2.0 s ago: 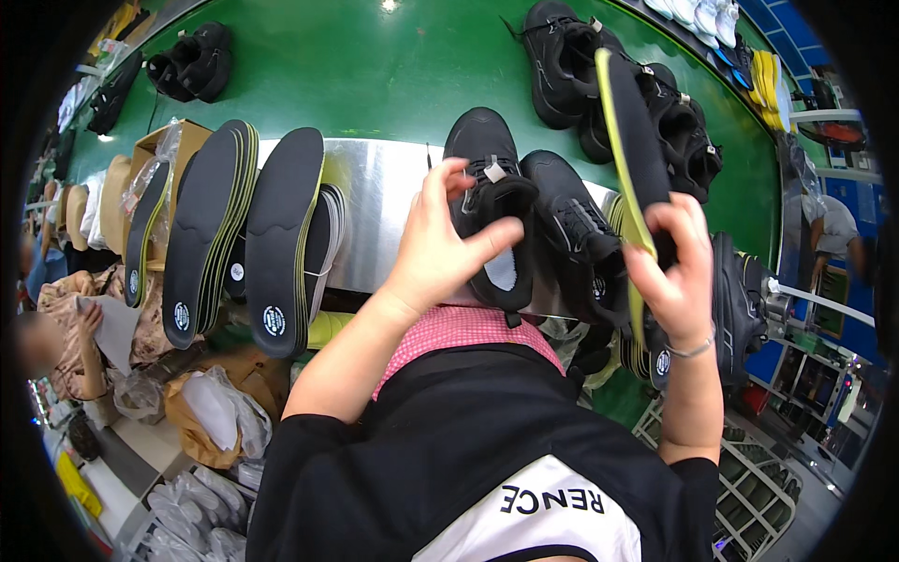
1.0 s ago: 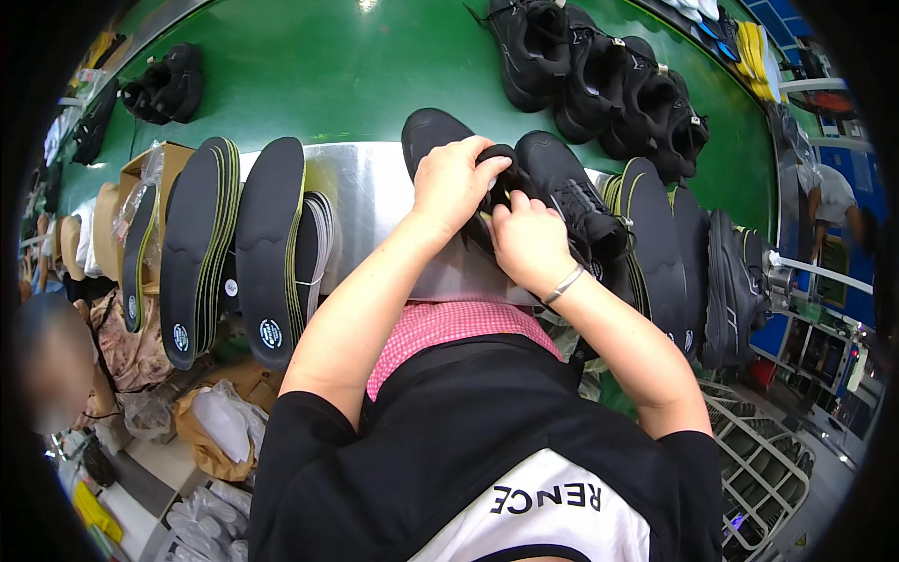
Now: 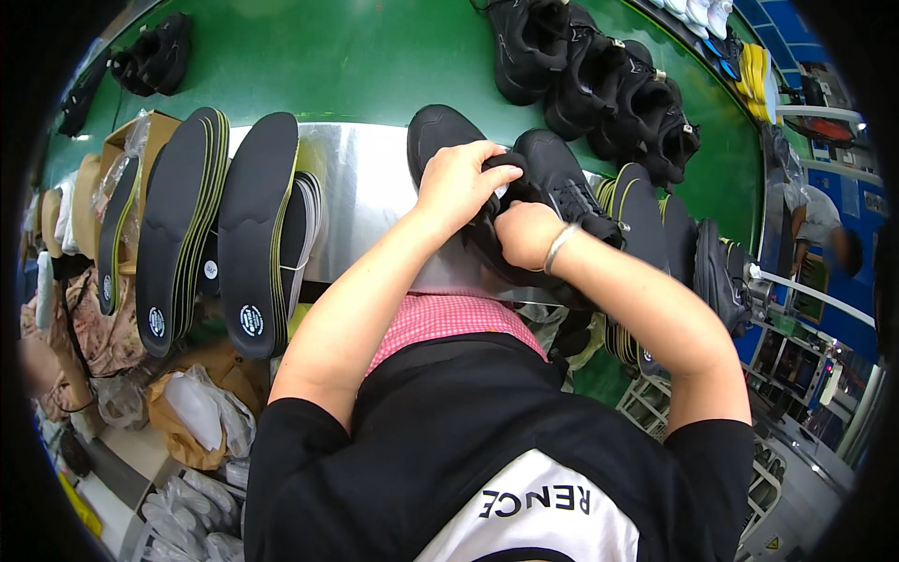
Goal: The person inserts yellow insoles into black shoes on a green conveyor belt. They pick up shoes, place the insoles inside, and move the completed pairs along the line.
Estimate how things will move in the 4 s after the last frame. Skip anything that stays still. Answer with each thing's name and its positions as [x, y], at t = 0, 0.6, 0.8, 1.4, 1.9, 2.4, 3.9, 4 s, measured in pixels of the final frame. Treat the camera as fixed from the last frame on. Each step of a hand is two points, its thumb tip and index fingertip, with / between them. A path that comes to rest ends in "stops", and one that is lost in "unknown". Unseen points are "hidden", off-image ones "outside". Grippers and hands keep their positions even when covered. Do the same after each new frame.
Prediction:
black sneaker: [471, 194] [467, 189] [465, 194] [465, 169] [373, 109] [269, 5] stops
black sneaker: [567, 190] [567, 190] [567, 190] [569, 217] [472, 153] [334, 5] stops
black sneaker: [528, 45] [528, 45] [528, 45] [528, 45] [528, 45] [528, 45] [505, 174] [501, 174]
black sneaker: [632, 105] [632, 105] [632, 105] [632, 105] [632, 105] [621, 84] hidden hidden
black sneaker: [671, 133] [671, 133] [671, 133] [671, 133] [671, 133] [671, 107] hidden hidden
left hand: [516, 172]/[503, 156] [516, 175]/[505, 162] [512, 172]/[499, 158] [530, 260]/[525, 193] [419, 147]/[406, 115] outside [493, 218]/[517, 167] [491, 207]/[511, 157]
right hand: [515, 246]/[515, 244] [522, 252]/[524, 253] [540, 288]/[533, 266] [602, 285]/[624, 249] [609, 193]/[618, 163] [611, 147]/[626, 134] [519, 218]/[531, 167] [519, 211]/[530, 161]

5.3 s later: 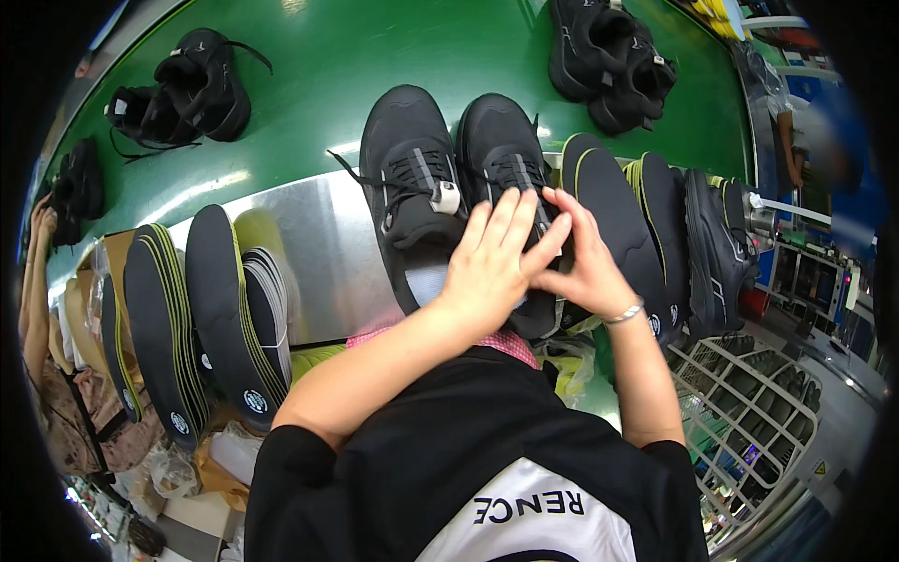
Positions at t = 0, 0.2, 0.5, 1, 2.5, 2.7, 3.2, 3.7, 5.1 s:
black sneaker: [508, 197] [505, 210] [498, 221] [498, 218] hidden hidden hidden hidden hidden
left hand: [528, 262]/[557, 211] [519, 218]/[525, 160] [512, 196]/[498, 150] [517, 206]/[505, 156] [574, 336]/[567, 330] [568, 308]/[562, 298] [563, 298]/[561, 272] [549, 297]/[546, 278] [564, 250]/[577, 241]
right hand: [538, 271]/[553, 194] [545, 224]/[543, 196] [545, 195]/[532, 192] [545, 201]/[532, 189] [554, 345]/[556, 344] [562, 320]/[569, 321] [560, 308]/[575, 314] [560, 320]/[574, 317] [560, 290]/[568, 278]

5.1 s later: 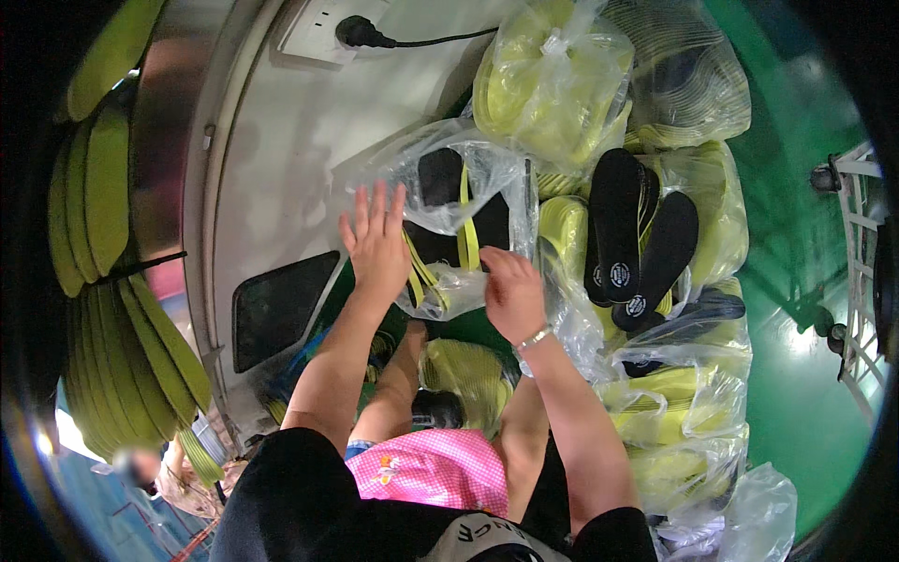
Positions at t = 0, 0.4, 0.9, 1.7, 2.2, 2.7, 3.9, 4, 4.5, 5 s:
stack of black and yellow insoles: [639, 239] [639, 239] [630, 237] [629, 241] [576, 257] [620, 280] [623, 282] [621, 287] [609, 246] [604, 233]
clear plastic bag full of insoles: [702, 211] [702, 211] [702, 211] [702, 211] [702, 211] [706, 207] [688, 220] [689, 222] [680, 208] [680, 208]
left hand: [400, 227]/[398, 195] [384, 140]/[372, 115] [606, 255]/[583, 236] [611, 245]/[600, 236] [533, 264]/[560, 263] [598, 282]/[608, 275] [620, 271]/[624, 270] [611, 285]/[616, 272] [614, 242]/[610, 225] [604, 220]/[591, 205]
right hand: [495, 282]/[490, 252] [522, 260]/[531, 230] [643, 290]/[668, 293] [636, 297]/[648, 289] [597, 313]/[607, 296] [687, 275]/[699, 258] [671, 294]/[682, 277] [670, 305]/[683, 291] [638, 324]/[652, 308] [630, 430]/[646, 424]

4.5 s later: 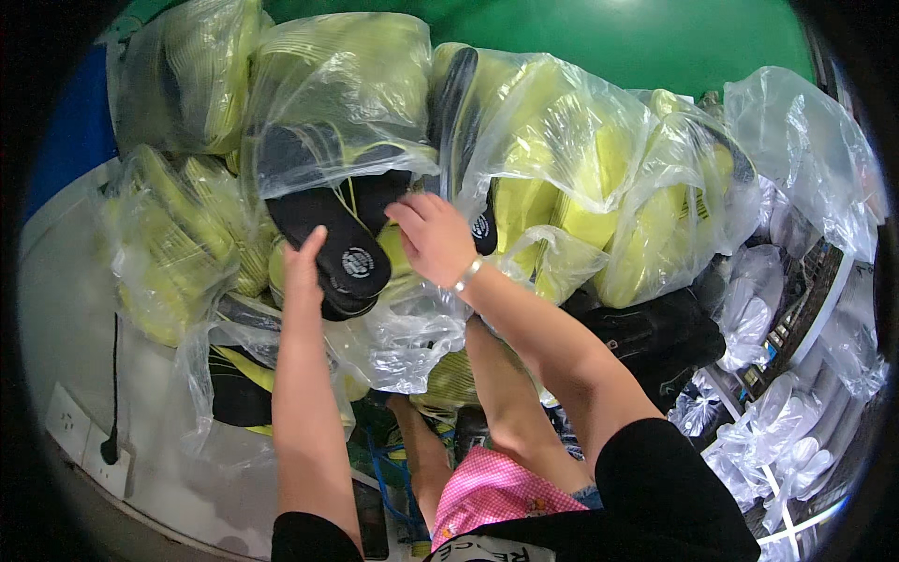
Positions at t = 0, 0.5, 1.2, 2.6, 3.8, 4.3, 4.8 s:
left hand: [317, 228]/[310, 215] [297, 227]/[292, 224] [514, 269]/[493, 228] [403, 391]/[383, 368] [465, 539]/[460, 531] [547, 492]/[553, 479] [565, 463]/[572, 445]
right hand: [412, 235]/[395, 213] [564, 282]/[565, 260] [636, 291]/[640, 280] [527, 438]/[526, 431] outside [403, 546]/[397, 531] [400, 503]/[385, 490]

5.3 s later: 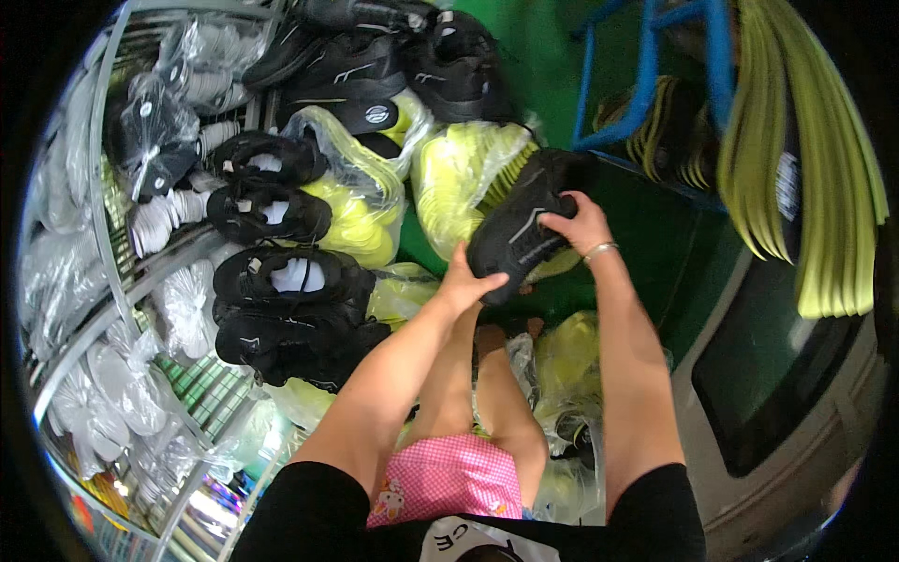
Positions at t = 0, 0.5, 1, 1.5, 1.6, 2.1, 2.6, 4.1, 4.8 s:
black sneaker: [527, 225] [336, 126] [322, 82] [339, 83] stops
clear plastic bag of yellow insoles: [471, 183] [471, 183] [471, 183] [471, 183] [471, 183] [503, 200] [496, 205] [482, 187] [482, 187]
black and yellow insole: hidden hidden hidden [566, 172] [559, 169] [577, 183] [574, 177] [492, 230] [416, 233]
left hand: [503, 275]/[461, 242] [215, 162]/[227, 122] [241, 104]/[243, 97] [463, 131]/[486, 110] [520, 215]/[538, 202] [484, 147]/[492, 132] [492, 163]/[505, 148] [480, 249]/[494, 229] [394, 236]/[413, 214]
right hand: [546, 218]/[571, 190] [463, 252]/[474, 214] [557, 186]/[571, 171] [577, 194]/[579, 195] [573, 196]/[574, 195] [590, 209]/[590, 214] [586, 206]/[589, 206] [534, 272]/[519, 257] [473, 212]/[478, 205]

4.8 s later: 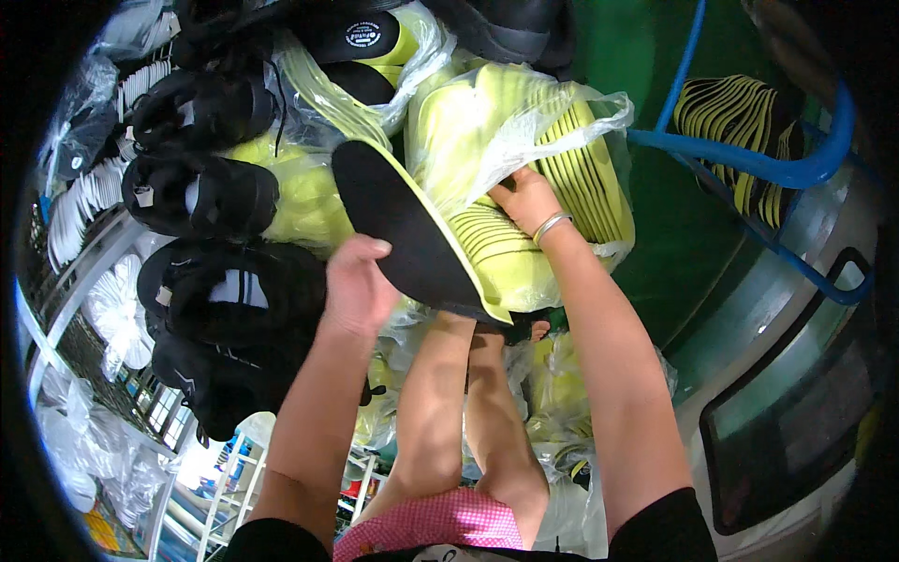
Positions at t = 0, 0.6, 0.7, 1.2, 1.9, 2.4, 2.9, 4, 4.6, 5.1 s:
black and yellow insole: [407, 232] [480, 219] [426, 196] [409, 182] [426, 181] [421, 208] outside hidden hidden hidden
black and yellow insole: hidden hidden hidden hidden [519, 185] [599, 295] hidden hidden outside outside
left hand: [371, 240]/[403, 196] [416, 158]/[453, 153] [379, 147]/[427, 131] [352, 134]/[403, 105] [371, 136]/[409, 115] [379, 174]/[432, 152] outside unknown
right hand: [486, 186]/[491, 176] [492, 198]/[489, 176] [501, 202]/[505, 168] [495, 153]/[515, 150] [548, 209]/[543, 199] [624, 296]/[619, 287] unknown

